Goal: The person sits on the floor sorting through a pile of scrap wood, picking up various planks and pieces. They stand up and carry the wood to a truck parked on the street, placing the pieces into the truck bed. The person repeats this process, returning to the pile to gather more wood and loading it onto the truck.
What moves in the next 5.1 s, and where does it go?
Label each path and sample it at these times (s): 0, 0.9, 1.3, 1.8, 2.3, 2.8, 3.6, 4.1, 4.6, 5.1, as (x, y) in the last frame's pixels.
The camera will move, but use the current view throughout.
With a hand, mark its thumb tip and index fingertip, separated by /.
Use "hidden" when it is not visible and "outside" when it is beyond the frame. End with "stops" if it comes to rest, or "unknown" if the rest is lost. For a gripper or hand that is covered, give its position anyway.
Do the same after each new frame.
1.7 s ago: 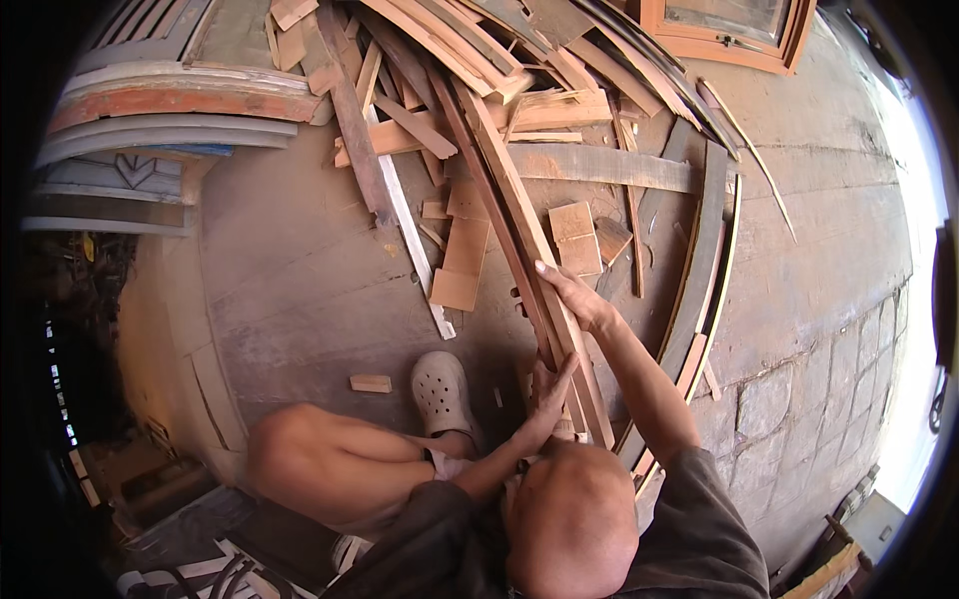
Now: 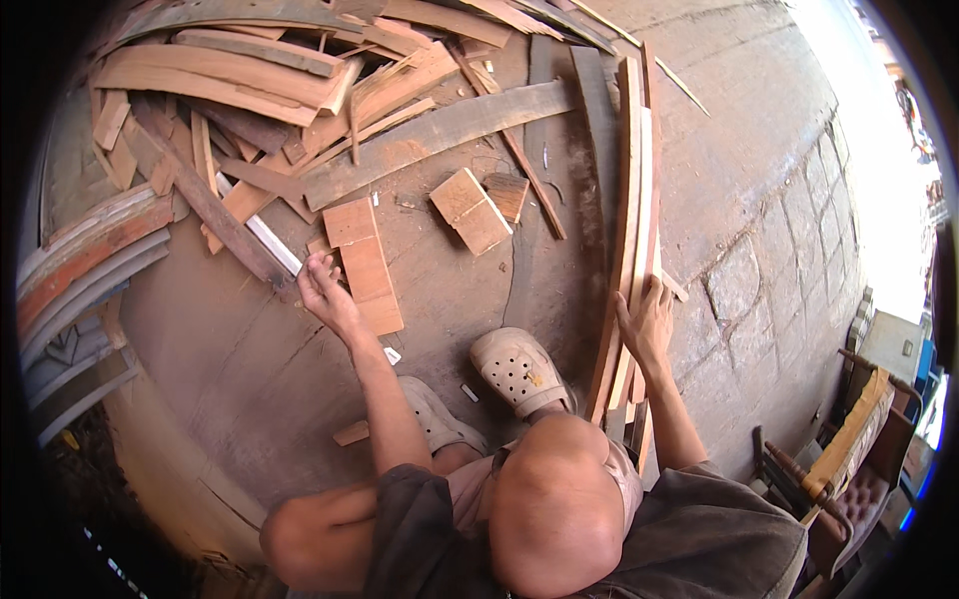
bunch of long reddish wood strips: (632, 240) (617, 156) stops
pale narrow wood batten: (258, 49) (258, 49) (248, 51) (395, 138) (643, 222) (664, 272) (656, 266) (663, 288) (654, 226) (654, 226)
short flat brown board: (364, 267) (364, 267) (364, 267) (360, 254) (486, 236) (634, 282) (626, 285) (601, 320) stops
wide weathered grey plank: (442, 132) (442, 132) (442, 132) (442, 132) (442, 132) (442, 132) (442, 132) (442, 132) (442, 132) (409, 145)
left hand: (308, 262)/(315, 255) (321, 263)/(318, 259) (280, 286)/(268, 296) (410, 284)/(347, 282) (516, 286)/(470, 264) (650, 332)/(609, 289) (642, 321)/(592, 282) (577, 280)/(552, 273) (329, 300)/(310, 320) (281, 242)/(261, 265)
right hand: (622, 295)/(659, 273) (539, 213)/(578, 169) (304, 64)/(327, 47) (499, 217)/(509, 199) (637, 347)/(660, 334) (644, 363)/(661, 353) (679, 347)/(666, 329) (686, 294)/(662, 302) (510, 144)/(490, 94) (489, 140)/(459, 95)

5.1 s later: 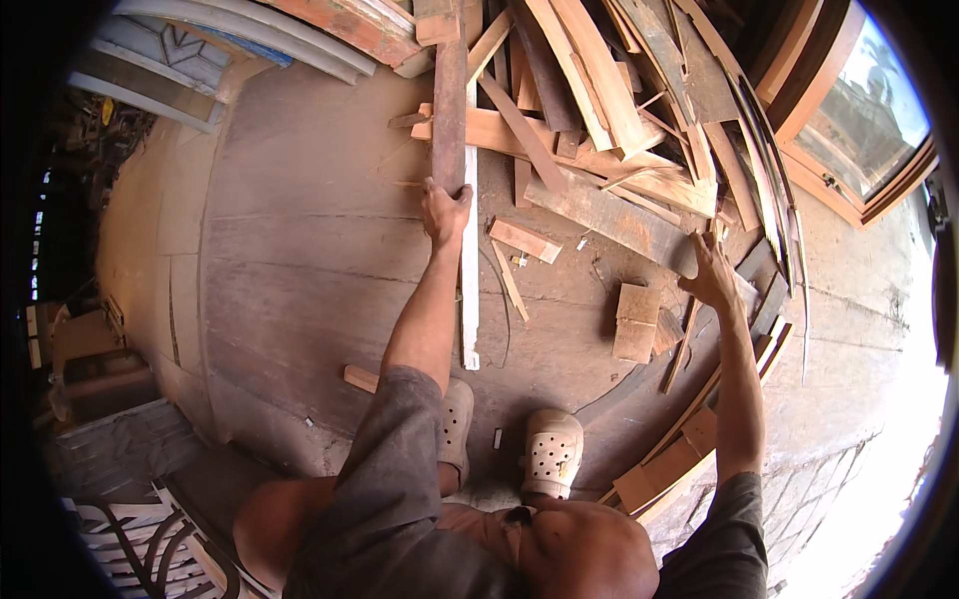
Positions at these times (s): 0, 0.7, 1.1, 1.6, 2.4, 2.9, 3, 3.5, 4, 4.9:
wide weathered grey plank: (622, 222) (645, 211) (621, 157) (603, 176) (534, 157) (637, 161) (664, 179) (668, 191) (631, 175) (702, 176)
long dark reddish plank: (448, 105) (460, 111) (453, 179) (471, 219) (513, 213) stops
white painted wood strip: (470, 247) (470, 247) (470, 247) (470, 247) (470, 247) (469, 226) (469, 226) (461, 240) (448, 239) (471, 249)
broad orange plank: (562, 150) (562, 150) (562, 150) (562, 150) (562, 150) (562, 150) (562, 150) (562, 150) (562, 150) (541, 161)
small rectangular wood offcut: (436, 28) (447, 24) (438, 80) (456, 144) (502, 153) stops
left hand: (471, 188)/(433, 184) (485, 195)/(438, 188) (481, 274)/(438, 263) (456, 289)/(448, 292) (467, 286)/(454, 276) (474, 292)/(451, 277) (472, 293)/(448, 276) (468, 292)/(447, 283) (461, 284)/(442, 279) (457, 159)/(469, 116)
right hand: (684, 282)/(695, 232) (732, 307)/(745, 240) (712, 285)/(741, 221) (660, 312)/(694, 260) (558, 286)/(601, 251) (645, 311)/(679, 280) (663, 320)/(698, 292) (663, 331)/(707, 284) (652, 330)/(696, 278) (700, 315)/(741, 290)

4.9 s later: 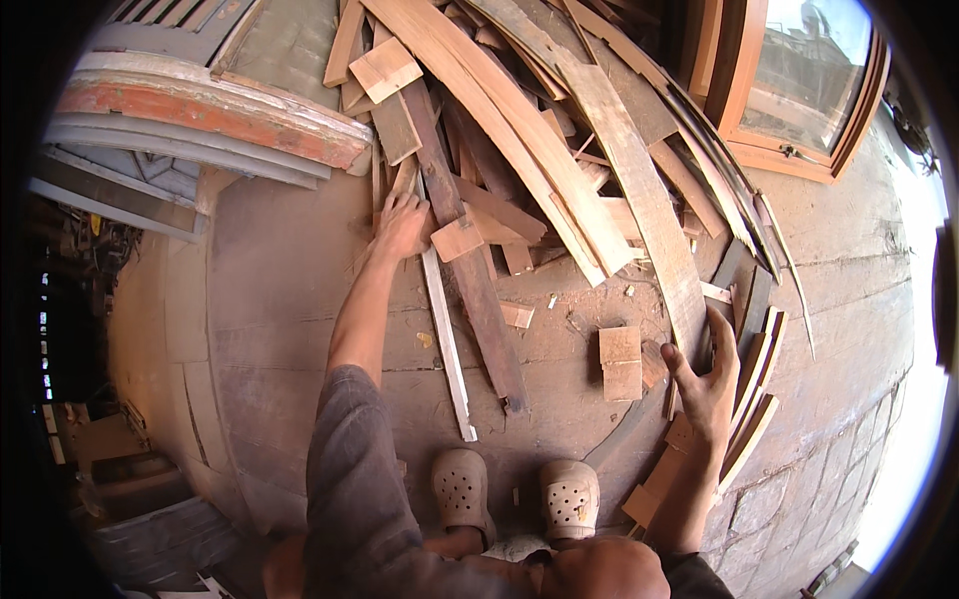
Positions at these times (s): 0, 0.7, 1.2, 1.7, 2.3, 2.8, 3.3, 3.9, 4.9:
wide weathered grey plank: (647, 202) (694, 253) (637, 278) (768, 318) (872, 495) (733, 434) (700, 431) (702, 442) (700, 447)
broad orange plank: (502, 225) (333, 387) (218, 427) (625, 361) (807, 476) (771, 473) (737, 468) (740, 456) (725, 463)
left hand: (419, 247)/(419, 203) (274, 390)/(253, 339) (179, 511)/(147, 474) (503, 468)/(485, 405) (607, 483)/(609, 368) (575, 493)/(592, 442) (577, 408)/(570, 368) (698, 483)/(673, 431) (700, 474)/(669, 429)
right hand: (664, 350)/(706, 308) (689, 409)/(725, 367) (634, 404)/(644, 361) (689, 358)/(642, 295) (857, 480)/(844, 447) (679, 510)/(727, 504) (663, 510)/(715, 499) (675, 519)/(705, 509) (723, 497)/(700, 494)

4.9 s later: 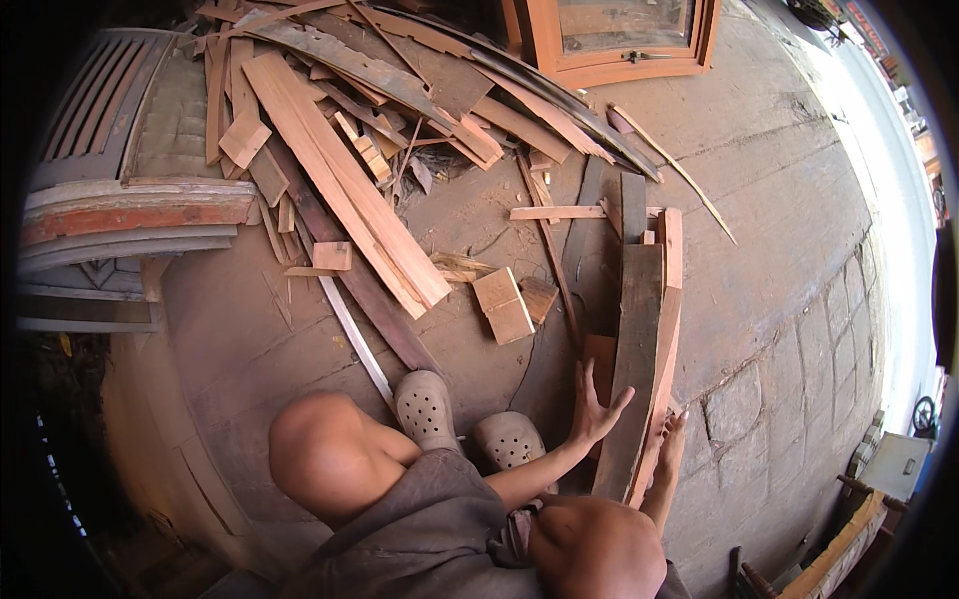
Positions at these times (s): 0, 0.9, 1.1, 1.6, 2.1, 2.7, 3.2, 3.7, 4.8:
wide weathered grey plank: (635, 367) (615, 313) (615, 313) (615, 313) (615, 313) hidden hidden hidden hidden
pair of long wide pinkish boards: (345, 180) (345, 180) (345, 180) (378, 179) (503, 257) (655, 315) stops
bunch of long dark thin slats: (547, 93) (547, 93) (547, 93) (547, 93) (547, 93) (547, 93) (547, 93) (547, 93) (523, 104)
left hand: (630, 392)/(585, 358) (374, 229)/(366, 219) (368, 245)/(349, 242) (407, 245)/(397, 239) (372, 265)/(379, 254) (506, 334)/(522, 302) (335, 194)/(328, 184) (255, 169)/(221, 133) (419, 140)/(406, 147)
right hand: (682, 409)/(662, 414) (624, 229)/(635, 208) (468, 268)/(493, 243) (390, 229)/(410, 217) (550, 383)/(602, 310) (616, 488)/(664, 469) (640, 476)/(672, 461) (663, 391)/(699, 362) (495, 106)/(524, 108)

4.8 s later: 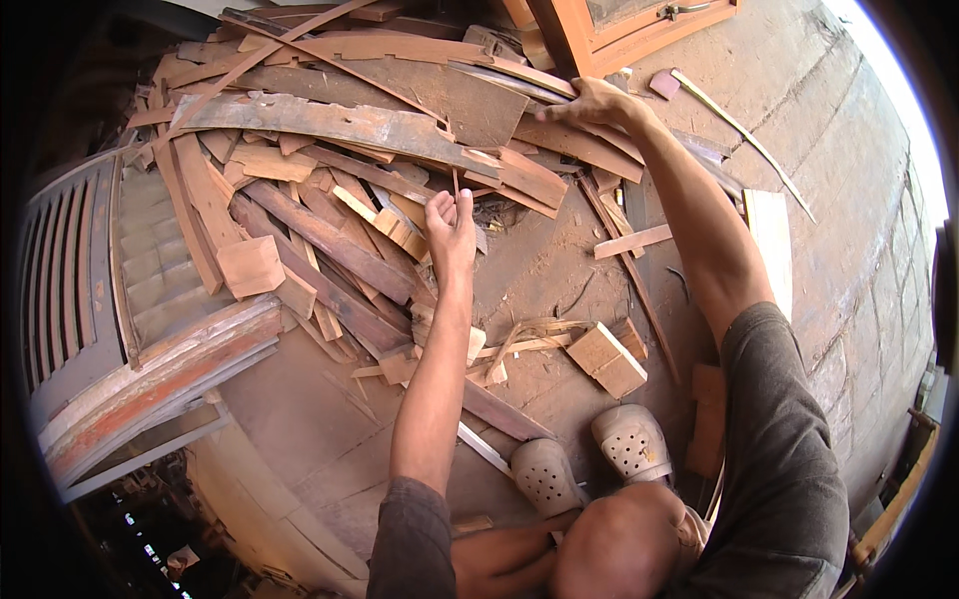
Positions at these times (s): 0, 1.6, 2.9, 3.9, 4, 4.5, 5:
bunch of long dark thin slats: (577, 102) (709, 372) hidden hidden hidden hidden hidden
large bundle of mixed planks: hidden (739, 380) (699, 378) (738, 361) (756, 356) (891, 406) hidden
left hand: (466, 189)/(447, 193) (604, 383)/(594, 360) (678, 414)/(672, 406) (713, 436)/(715, 399) (726, 428)/(728, 385) unknown
right hand: (545, 115)/(574, 103) (740, 473)/(775, 454) (745, 412)/(719, 415) (770, 424)/(751, 421) (785, 419)/(763, 416) (904, 432)/(865, 425) unknown

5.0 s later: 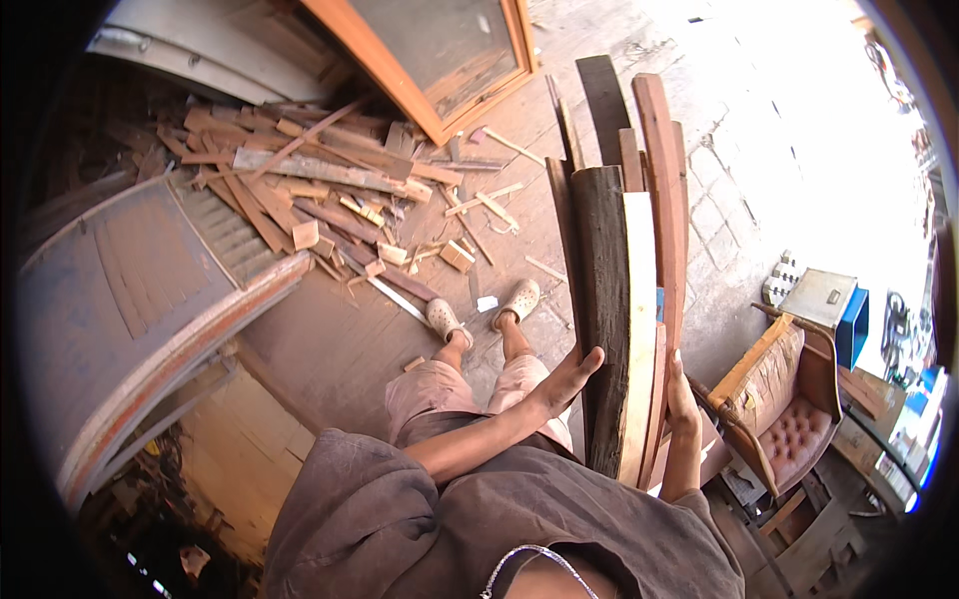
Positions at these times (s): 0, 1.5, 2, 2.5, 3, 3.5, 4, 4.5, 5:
large bundle of mixed planks: (622, 285) (815, 21) hidden hidden hidden hidden hidden hidden hidden
left hand: (596, 350)/(603, 331) (820, 20)/(805, 32) unknown
right hand: (676, 350)/(650, 343) (841, 49)/(823, 55) unknown

